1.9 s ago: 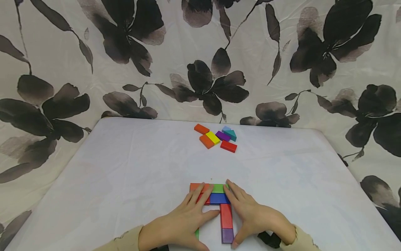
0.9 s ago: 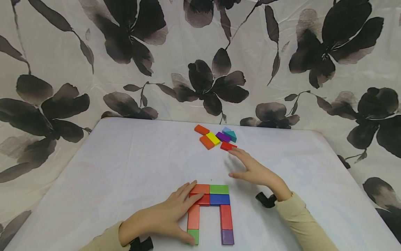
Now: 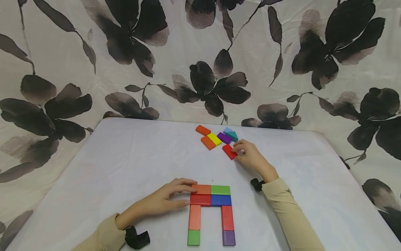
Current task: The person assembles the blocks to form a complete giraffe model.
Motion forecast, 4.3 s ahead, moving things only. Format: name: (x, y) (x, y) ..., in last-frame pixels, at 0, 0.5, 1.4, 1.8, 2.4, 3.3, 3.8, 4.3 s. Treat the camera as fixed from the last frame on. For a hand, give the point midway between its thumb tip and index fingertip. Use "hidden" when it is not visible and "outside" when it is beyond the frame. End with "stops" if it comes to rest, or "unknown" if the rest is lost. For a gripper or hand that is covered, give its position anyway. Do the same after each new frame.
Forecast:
red rectangular block: (230, 151) (234, 156) (238, 185) (237, 187) stops
right hand: (227, 154) (226, 159) (230, 186) (228, 189) stops

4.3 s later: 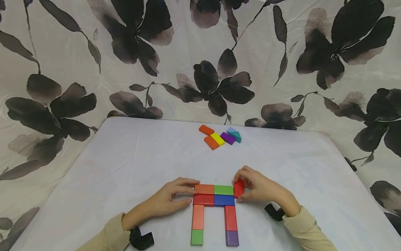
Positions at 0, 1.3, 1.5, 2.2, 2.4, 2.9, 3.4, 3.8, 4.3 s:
purple rectangular block: (228, 138) (226, 139) (226, 140) (232, 148) (235, 151) (236, 164) (237, 169) stops
right hand: (229, 189) (218, 138) (217, 138) (224, 147) (225, 152) (225, 162) (228, 166) stops

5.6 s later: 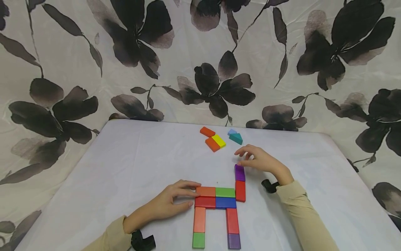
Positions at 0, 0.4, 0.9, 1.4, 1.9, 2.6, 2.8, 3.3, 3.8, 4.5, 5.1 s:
yellow rectangular block: (219, 142) (219, 142) (218, 142) (222, 143) (229, 147) (236, 155) stops
right hand: (230, 159) (222, 143) (213, 143) (216, 145) (222, 148) (230, 156) stops

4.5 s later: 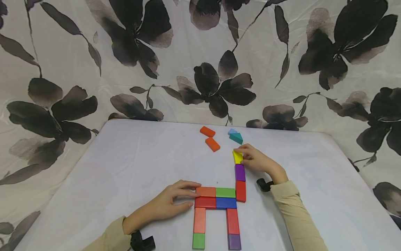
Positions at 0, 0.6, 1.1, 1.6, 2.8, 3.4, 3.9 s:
right hand: (231, 155) (231, 156) (227, 157) (225, 159) (233, 167) stops

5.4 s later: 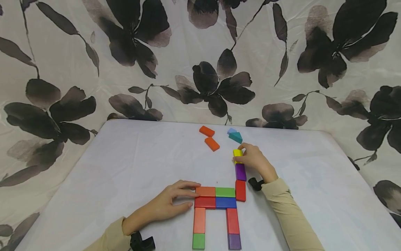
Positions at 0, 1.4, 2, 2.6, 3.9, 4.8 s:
orange rectangular block: (212, 144) (212, 144) (212, 144) (212, 144) (211, 144) (226, 144)
right hand: (230, 154) (232, 155) (232, 154) (231, 154) (203, 140) (218, 142)

